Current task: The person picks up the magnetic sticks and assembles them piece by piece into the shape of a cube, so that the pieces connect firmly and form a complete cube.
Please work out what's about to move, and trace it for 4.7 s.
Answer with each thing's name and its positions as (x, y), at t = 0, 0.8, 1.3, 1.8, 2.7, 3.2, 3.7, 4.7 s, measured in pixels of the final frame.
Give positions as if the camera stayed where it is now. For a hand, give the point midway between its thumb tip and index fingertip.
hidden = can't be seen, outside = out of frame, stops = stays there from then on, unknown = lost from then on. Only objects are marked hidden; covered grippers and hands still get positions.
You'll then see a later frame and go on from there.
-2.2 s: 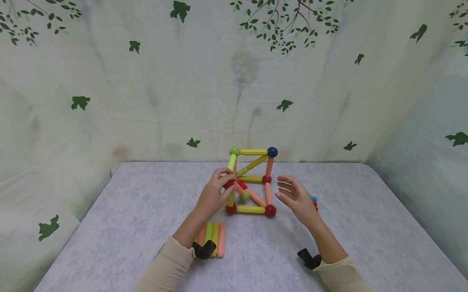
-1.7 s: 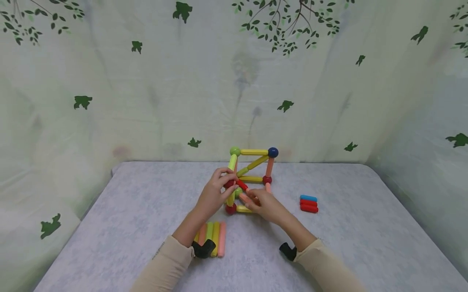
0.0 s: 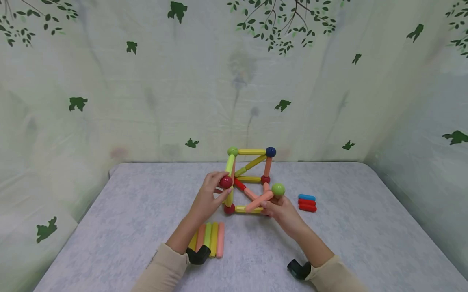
pink stick with green ball: (261, 200) (252, 180) (252, 182) (252, 182) (252, 182) (252, 181) (254, 184) (254, 187)
long pink magnetic stick: (220, 240) (220, 240) (220, 240) (220, 240) (250, 217) (271, 198) (271, 199) (272, 202)
left hand: (223, 182) (231, 184) (231, 183) (231, 183) (231, 183) (231, 183) (233, 185) (233, 189)
right hand: (254, 195) (245, 180) (264, 179) (236, 216) (241, 220) (261, 200) (263, 191) (266, 189)

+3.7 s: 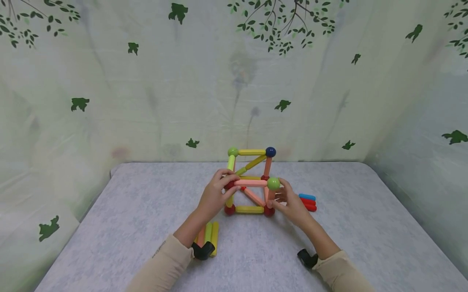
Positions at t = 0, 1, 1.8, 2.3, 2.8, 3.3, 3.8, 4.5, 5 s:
long yellow magnetic stick: (195, 238) (195, 238) (195, 238) (188, 235) (208, 212) (233, 208) (246, 206) (245, 202) (247, 198)
short red magnetic stick: (311, 208) (311, 208) (307, 208) (306, 202) (270, 209) (260, 208) stops
left hand: (233, 184) (233, 189) (191, 226) (188, 223) (199, 209) (223, 207) (236, 206) (226, 194) (226, 189)
right hand: (264, 191) (266, 188) (297, 208) (295, 201) (261, 210) (250, 212) (250, 212) (247, 210) (246, 207)

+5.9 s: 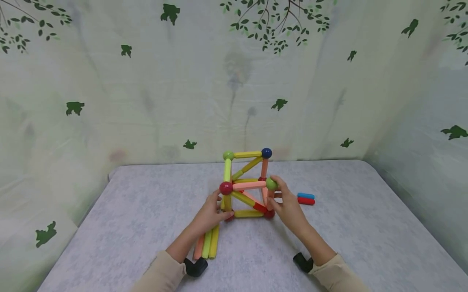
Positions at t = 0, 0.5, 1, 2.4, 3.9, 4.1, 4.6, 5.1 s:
pink stick with green ball: (252, 185) (246, 186) (246, 186) (229, 178) (219, 171) stops
long pink magnetic stick: (270, 200) (265, 204) (265, 206) (238, 209) (219, 202) stops
long yellow magnetic stick: (244, 199) (237, 198) (237, 199) (222, 182) (223, 194) (223, 194) hidden hidden
short red magnetic stick: (260, 208) (254, 212) (253, 212) (229, 204) hidden hidden hidden hidden
left hand: (222, 200) (222, 197) (214, 182) (236, 195) (214, 188) stops
right hand: (262, 188) (257, 193) (274, 165) (269, 180) (257, 190) (255, 190) (237, 211) (210, 243)

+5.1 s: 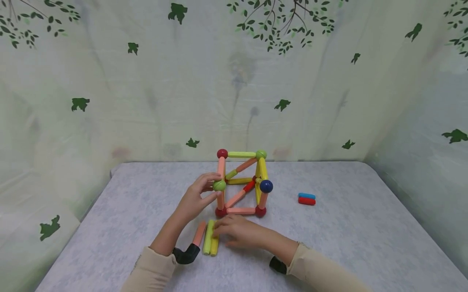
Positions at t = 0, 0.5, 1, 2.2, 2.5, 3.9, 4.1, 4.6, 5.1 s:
long yellow magnetic stick: (215, 241) (223, 244) (243, 190) (243, 186) stops
long pink magnetic stick: (199, 235) (199, 235) (199, 235) (199, 235) (200, 237) (225, 207) (233, 205) (234, 203) (234, 212)
short red magnetic stick: (306, 201) (306, 201) (306, 201) (305, 200) (305, 200) (249, 208) stops
left hand: (214, 185) (215, 186) (214, 186) (200, 208) (203, 230) (218, 204) (223, 204) (224, 202) (232, 212)
right hand: (212, 241) (219, 242) (237, 193) (277, 186) (292, 198) (241, 210) stops

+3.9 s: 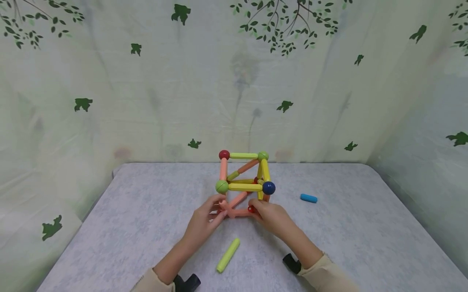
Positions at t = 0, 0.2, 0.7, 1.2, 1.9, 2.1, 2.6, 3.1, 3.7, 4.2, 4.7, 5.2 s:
long pink magnetic stick: (227, 208) (236, 207) (236, 205) (236, 214) (239, 207) (240, 205) (239, 198) stops
long lime green magnetic stick: (228, 255) (228, 255) (228, 255) (228, 255) (228, 255) (228, 255) (228, 255) (228, 255) (228, 255) (228, 255) (227, 252) (224, 236)
short blue magnetic stick: (309, 198) (309, 198) (309, 198) (309, 198) (309, 198) (309, 198) (309, 198) (309, 198) (309, 198) (309, 198) (310, 204) (290, 177)
left hand: (220, 205) (225, 205) (226, 204) (234, 213) (229, 206) (221, 198) (221, 190) (220, 189) (216, 191) (232, 241) (226, 252) (223, 226)
right hand: (243, 212) (243, 211) (243, 210) (242, 211) (240, 211) (240, 210) (241, 206) (241, 206) (241, 203) (290, 191) (299, 203) (280, 176)

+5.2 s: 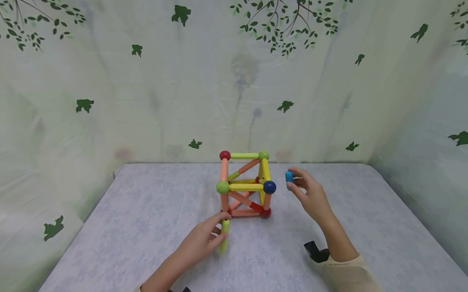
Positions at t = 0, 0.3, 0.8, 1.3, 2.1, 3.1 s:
long lime green magnetic stick: (224, 236) (224, 232) (222, 182) (240, 159) (239, 157) (239, 163)
short blue magnetic stick: (290, 177) (267, 168) (260, 172) (259, 176) stops
left hand: (224, 226) (223, 223) (212, 176) (228, 151) (224, 147) (222, 158)
right hand: (281, 177) (258, 168) (252, 173) (248, 177) (239, 163) (237, 167)

